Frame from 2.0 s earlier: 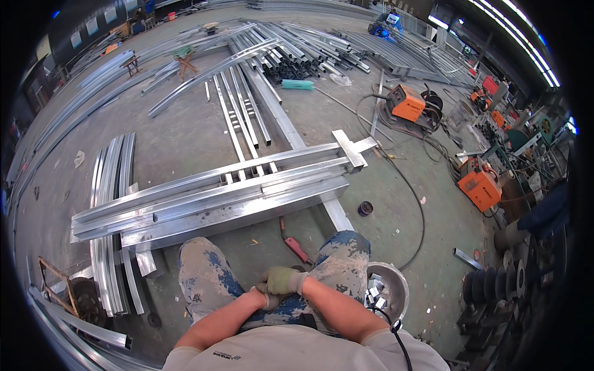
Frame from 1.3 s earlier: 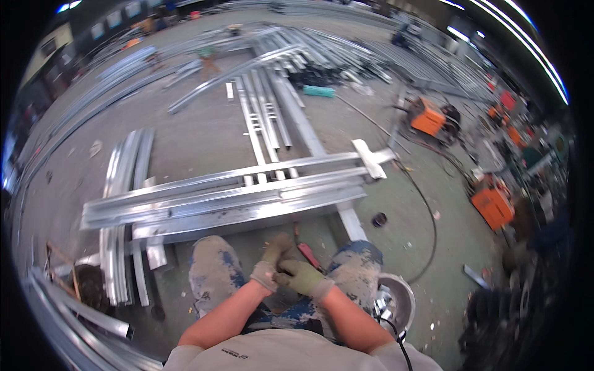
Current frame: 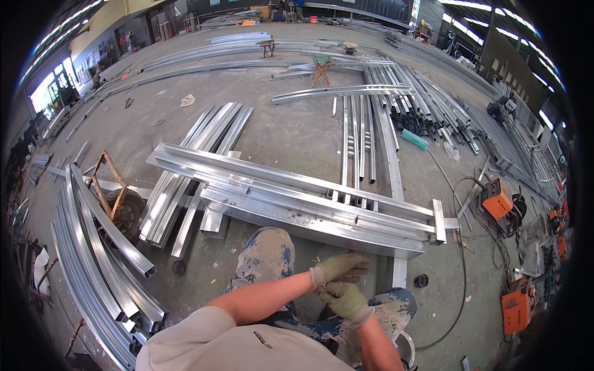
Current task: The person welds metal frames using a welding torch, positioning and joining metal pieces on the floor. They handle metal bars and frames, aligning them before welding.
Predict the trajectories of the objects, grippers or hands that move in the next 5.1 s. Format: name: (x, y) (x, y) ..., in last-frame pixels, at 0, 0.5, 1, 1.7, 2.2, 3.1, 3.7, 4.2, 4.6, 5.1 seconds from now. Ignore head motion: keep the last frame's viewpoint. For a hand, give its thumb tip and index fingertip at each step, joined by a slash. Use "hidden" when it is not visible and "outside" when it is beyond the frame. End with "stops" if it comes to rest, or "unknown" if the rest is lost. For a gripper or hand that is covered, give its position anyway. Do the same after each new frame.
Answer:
ladder-like metal frame with two curved rails: (303, 189) (303, 189) (303, 189) (303, 189) (300, 187) (294, 192) (304, 185) (306, 173) (298, 182) (302, 195)
left hand: (362, 260)/(366, 259) (353, 265)/(353, 260) (337, 236)/(332, 226) (292, 201)/(293, 199) (290, 193)/(284, 200) (296, 195)/(291, 205) (293, 183)/(289, 192) (292, 173)/(289, 176) (281, 177)/(277, 175) (276, 178)/(275, 177)
right hand: (318, 294)/(321, 294) (311, 297)/(313, 296) (314, 287)/(313, 283) (339, 279)/(340, 277) (346, 246)/(348, 242) (291, 188)/(300, 182) (293, 176)/(301, 169) (284, 161)/(292, 155) (278, 165)/(287, 159) (362, 227)/(380, 211)

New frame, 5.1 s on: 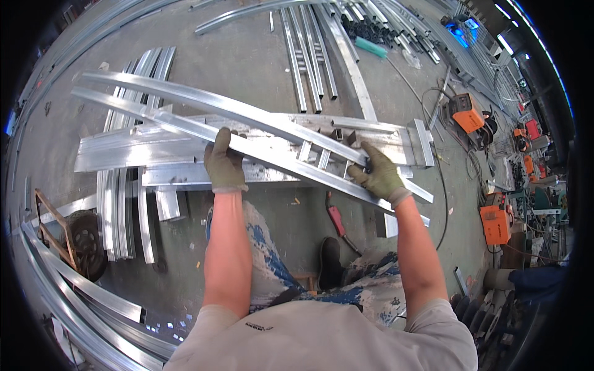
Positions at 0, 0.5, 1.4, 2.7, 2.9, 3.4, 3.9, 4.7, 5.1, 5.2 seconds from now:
ladder-like metal frame with two curved rails: (260, 135) (272, 139) (258, 140) (280, 165) (277, 156) (276, 155) (277, 157) stops
small rusty folding stool: (306, 280) (306, 280) (306, 280) (306, 280) (306, 280) (306, 280) (306, 280) (313, 287) (315, 283) (321, 285)
left hand: (225, 131)/(223, 130) (248, 124)/(247, 123) (254, 134)/(240, 145) (281, 153)/(251, 134) (277, 161)/(255, 144) (276, 202)/(271, 197) (318, 281)/(307, 275) (302, 296)/(297, 289) (305, 306)/(302, 296) (316, 306)/(313, 298)
right hand: (349, 169)/(363, 142) (362, 184)/(370, 182) (343, 198)/(351, 195) (353, 226)/(351, 228) (352, 225)/(350, 226) (351, 222)/(349, 221) (354, 222)/(354, 218) (379, 228)/(378, 231) (356, 239)/(352, 236) (345, 242)/(341, 238)

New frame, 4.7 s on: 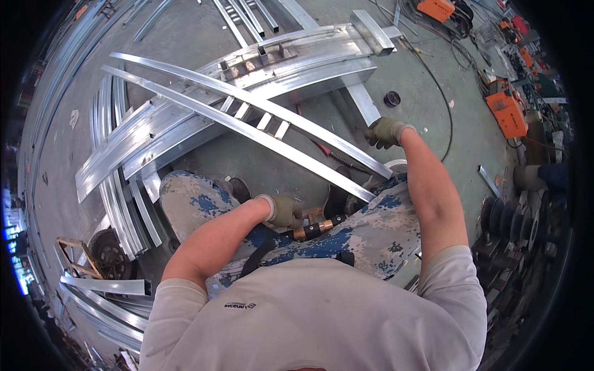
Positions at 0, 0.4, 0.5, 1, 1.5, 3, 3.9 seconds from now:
red-handled welding torch: (320, 147) (320, 147) (320, 147) (320, 147) (344, 125) (350, 146) (409, 69)
left hand: (298, 228)/(295, 223) (304, 238)/(303, 228) (314, 235)/(314, 228) (331, 223)/(324, 220) (318, 225)/(314, 222) (302, 204)/(302, 195) (319, 226)/(309, 225)
right hand: (365, 133)/(368, 138) (347, 153)/(345, 152) (339, 161)/(335, 159) (323, 170)/(322, 166) (354, 151)/(350, 149) (370, 177)/(366, 173) (386, 92)/(386, 80)

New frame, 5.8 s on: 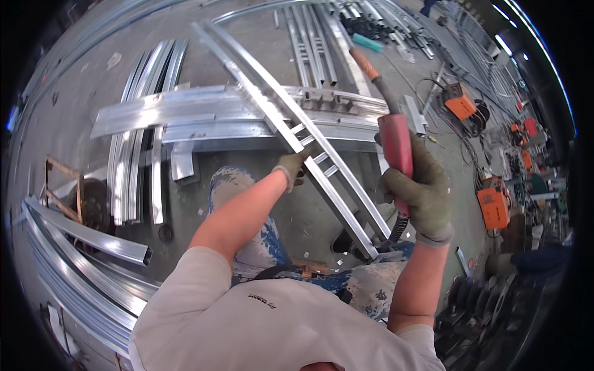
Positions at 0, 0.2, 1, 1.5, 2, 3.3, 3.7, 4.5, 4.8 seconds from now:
red-handled welding torch: (395, 139) (352, 143) (328, 169) (318, 165) (320, 163) stops
left hand: (308, 152)/(307, 160) (310, 151)/(307, 158) (312, 153)/(308, 161) (322, 160)/(318, 169) (324, 158)/(320, 167) stops
right hand: (389, 173)/(393, 128) (347, 158)/(352, 139) (325, 180)/(335, 169) (319, 181)/(325, 163) (321, 178)/(325, 162) (321, 178)/(327, 165) stops

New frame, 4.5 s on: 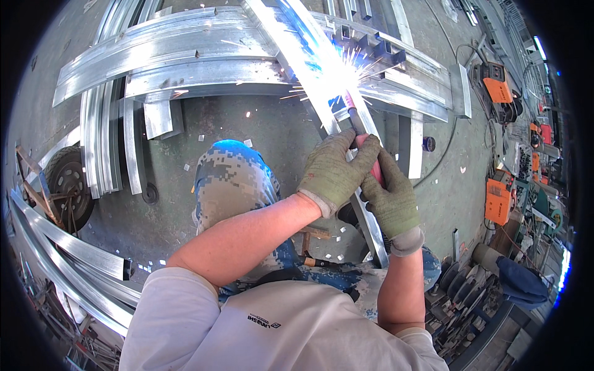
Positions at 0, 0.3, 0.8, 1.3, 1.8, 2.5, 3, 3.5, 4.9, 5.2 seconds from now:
red-handled welding torch: (365, 146) (366, 146) (368, 151) (374, 171) stops
left hand: (373, 144)/(358, 144) (375, 147)/(361, 146) (377, 152)/(366, 151) (383, 174)/(368, 174) stops
right hand: (361, 175)/(369, 150) (362, 175)/(370, 150) (373, 186)/(373, 158) (376, 204)/(382, 178) (372, 204)/(380, 177) (372, 200)/(379, 175) (373, 200)/(379, 174) (373, 201)/(380, 176) stops

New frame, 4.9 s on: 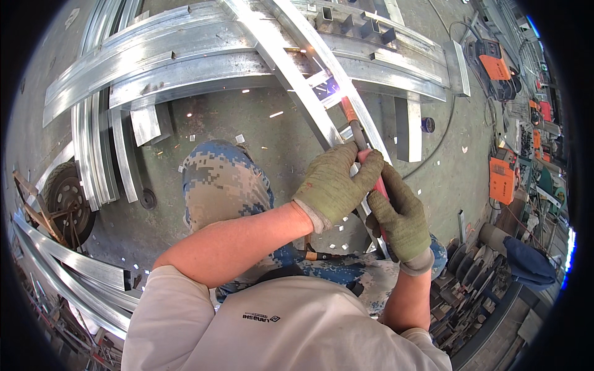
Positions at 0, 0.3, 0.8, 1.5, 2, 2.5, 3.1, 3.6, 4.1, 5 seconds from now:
red-handled welding torch: (366, 159) (366, 159) (377, 179) (374, 186) (374, 184) (373, 185) (374, 186) (375, 187) (377, 190) (381, 212)
left hand: (376, 161)/(363, 162) (376, 162)/(363, 162) (386, 185)/(372, 185) (383, 193)/(368, 190) (384, 189)/(367, 188) (383, 191)/(368, 191) (383, 192)/(365, 191) (383, 194)/(365, 192) (384, 198)/(367, 196) (386, 224)/(373, 213)
right hand: (370, 195)/(375, 167) (370, 196)/(376, 167) (381, 218)/(386, 185) (376, 223)/(384, 195) (375, 220)/(381, 192) (376, 222)/(385, 195) (376, 223)/(383, 197) (376, 224)/(384, 197) (378, 229)/(386, 200) (379, 247)/(388, 220)

